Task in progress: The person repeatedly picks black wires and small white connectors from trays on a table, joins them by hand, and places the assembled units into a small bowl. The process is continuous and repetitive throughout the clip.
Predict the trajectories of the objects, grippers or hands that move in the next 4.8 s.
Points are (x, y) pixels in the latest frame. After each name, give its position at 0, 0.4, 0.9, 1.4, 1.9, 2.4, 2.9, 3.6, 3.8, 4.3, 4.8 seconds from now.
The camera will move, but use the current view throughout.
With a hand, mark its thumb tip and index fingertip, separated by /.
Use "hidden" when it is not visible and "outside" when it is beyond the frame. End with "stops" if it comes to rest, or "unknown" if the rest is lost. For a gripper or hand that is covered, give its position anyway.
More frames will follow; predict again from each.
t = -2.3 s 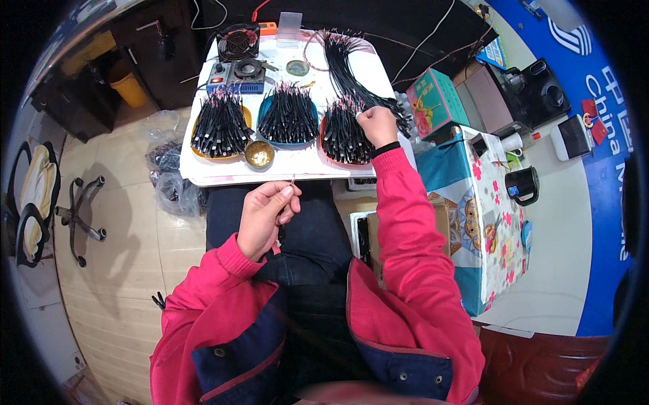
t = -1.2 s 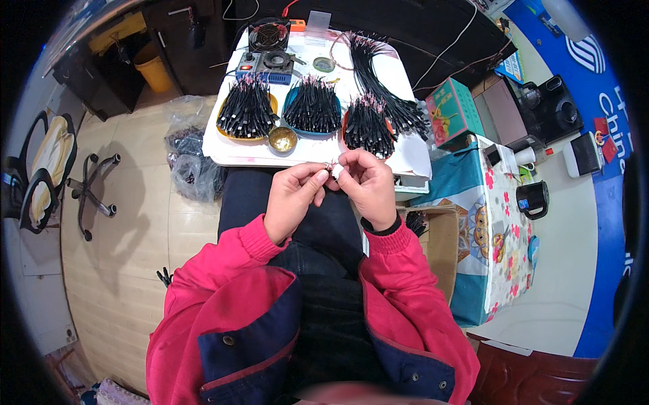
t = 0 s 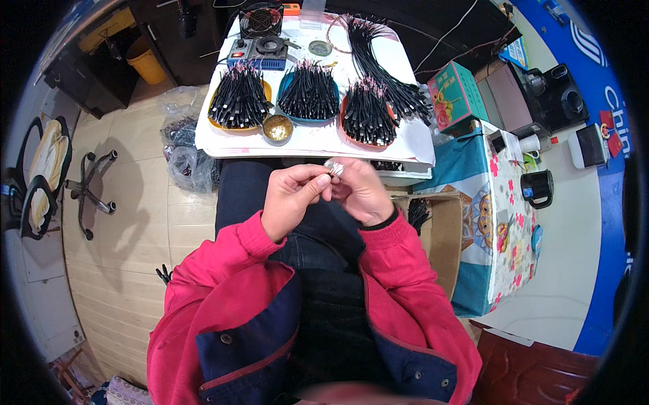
bunch of black cables: (329, 175) (329, 175) (328, 174) (332, 183) (327, 171) (322, 163) (280, 99) (308, 170) (313, 165) (314, 168) (322, 179)
left hand: (325, 177)/(335, 175) (323, 176)/(332, 177) (323, 176)/(332, 176) (325, 182)/(335, 186) (324, 175)/(329, 183) (322, 163)/(330, 172) (281, 84)/(293, 87) (301, 159)/(314, 159) (310, 162)/(323, 163) (309, 170)/(319, 178) (315, 182)/(325, 189)
right hand: (335, 170)/(325, 170) (342, 167)/(336, 161) (339, 170)/(333, 164) (342, 172)/(332, 166) (394, 95)/(396, 95) (410, 99)/(413, 102) (308, 216)/(312, 210) (332, 153)/(330, 147) (328, 159)/(327, 153) (329, 168)/(327, 162) (334, 178)/(320, 164)

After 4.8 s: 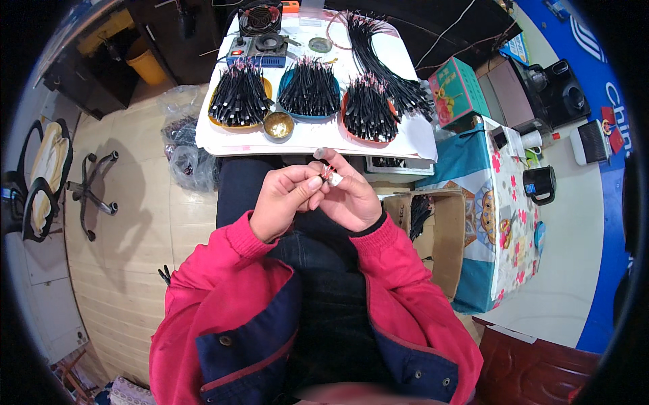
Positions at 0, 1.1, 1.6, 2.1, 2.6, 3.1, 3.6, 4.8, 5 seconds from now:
bunch of black cables: (323, 176) (327, 190) (329, 193) (323, 189) (322, 188) (315, 199) (318, 192) (323, 200) (323, 201)
left hand: (317, 179)/(326, 186) (322, 191)/(330, 199) (326, 195)/(335, 200) (319, 190)/(326, 206) (319, 189)/(324, 208) (323, 199)/(325, 211) (314, 194)/(320, 199) (320, 207)/(320, 204) (320, 208)/(321, 204)
right hand: (336, 174)/(321, 161) (334, 178)/(327, 164) (333, 180)/(329, 165) (326, 184)/(319, 167) (327, 180)/(318, 169) (325, 187)/(332, 195) (334, 176)/(329, 187) (337, 203)/(340, 193) (333, 201)/(336, 198)

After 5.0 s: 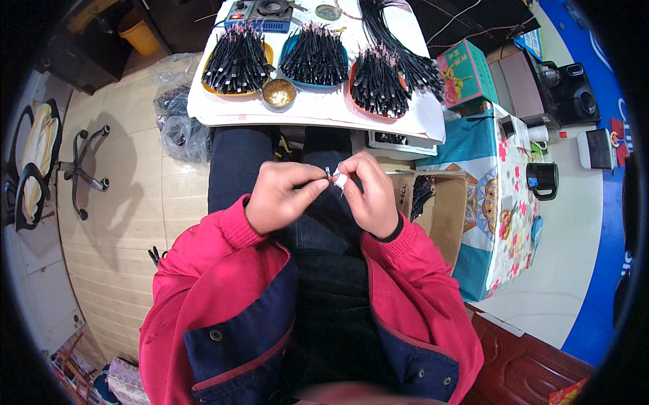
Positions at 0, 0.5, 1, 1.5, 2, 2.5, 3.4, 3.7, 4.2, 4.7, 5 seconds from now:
bunch of black cables: (327, 178) (328, 180) (320, 187) (308, 176) (314, 187) (309, 185) (323, 188) (323, 196) (312, 161) (278, 123) (284, 127)
left hand: (323, 186)/(324, 181) (325, 185)/(325, 185) (313, 186)/(321, 189) (303, 176)/(311, 177) (304, 186)/(313, 187) (311, 185)/(314, 182) (312, 184)/(322, 189) (314, 191)/(325, 190) (308, 163)/(311, 159) (269, 112)/(275, 103) (279, 110)/(280, 104)
right hand: (337, 178)/(340, 175) (338, 186)/(343, 176) (332, 192)/(333, 178) (357, 161)/(361, 147) (331, 191)/(334, 181) (334, 188)/(327, 181) (336, 189)/(338, 181) (330, 201)/(335, 190) (321, 164)/(324, 157) (298, 123)/(302, 102) (292, 124)/(298, 99)

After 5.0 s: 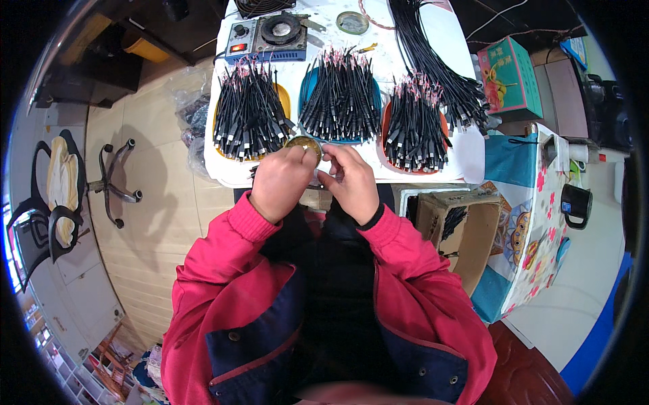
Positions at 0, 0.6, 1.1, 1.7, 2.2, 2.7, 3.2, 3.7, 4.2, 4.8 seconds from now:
small brass bowl: (304, 148) (304, 148) (302, 154) (304, 165) stops
bunch of black cables: (311, 186) (286, 199) (264, 211) (276, 221) (275, 198) (210, 134) (208, 136) (206, 133) (206, 133) (278, 152)
left hand: (304, 166)/(305, 159) (286, 170)/(293, 157) (280, 169)/(285, 174) (272, 176)/(281, 182) (271, 197)/(273, 187) (250, 35)/(252, 28) (257, 36)/(258, 35) (258, 36)/(257, 34) (259, 34)/(256, 34) (269, 156)/(274, 144)
right hand: (320, 176)/(325, 148) (320, 173)/(325, 146) (309, 178)/(322, 142) (306, 183)/(320, 144) (306, 182)/(326, 143) (331, 205)/(337, 195) (342, 200)/(349, 203) (342, 197)/(348, 201) (342, 197)/(349, 201) (343, 213)/(343, 210)

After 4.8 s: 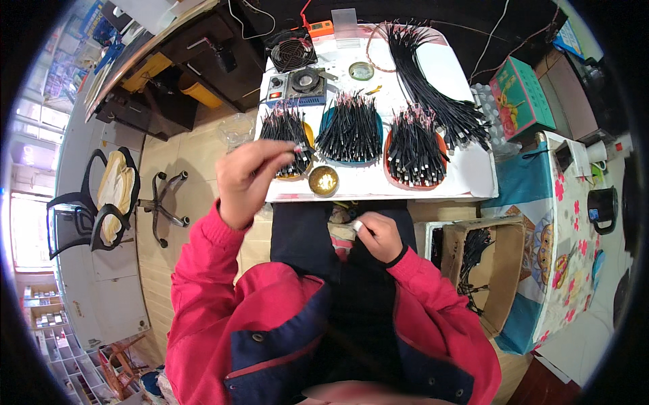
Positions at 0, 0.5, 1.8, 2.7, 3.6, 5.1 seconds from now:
bunch of black cables: (291, 154) (396, 233) hidden hidden hidden hidden
bunch of black cables: hidden hidden hidden hidden (315, 201) (342, 208)
left hand: (286, 157)/(287, 147) (342, 245)/(353, 207) (304, 124)/(294, 124) (297, 124)/(295, 118) (323, 164)/(326, 159) (342, 208)/(348, 204)
right hand: (358, 227)/(358, 225) (392, 276)/(383, 274) (392, 206)/(400, 209) (313, 121)/(316, 123) (323, 186)/(322, 189) (353, 199)/(348, 192)

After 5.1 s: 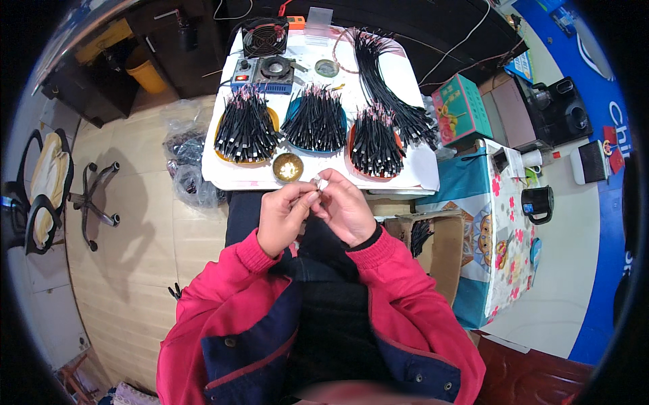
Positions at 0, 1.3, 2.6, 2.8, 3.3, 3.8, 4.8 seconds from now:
bunch of black cables: (312, 194) (311, 186) (335, 201) (330, 197) (328, 192) (327, 178) (342, 194)
left hand: (313, 194)/(319, 190) (307, 169)/(316, 162) (331, 206)/(340, 209) (328, 201)/(334, 209) (329, 194)/(334, 202) (327, 178)/(339, 180) (340, 197)/(349, 201)
right hand: (325, 184)/(320, 178) (331, 187)/(337, 183) (347, 194)/(339, 187) (368, 167)/(365, 158) (388, 135)/(391, 135) (391, 152)/(395, 152) (352, 192)/(351, 186)

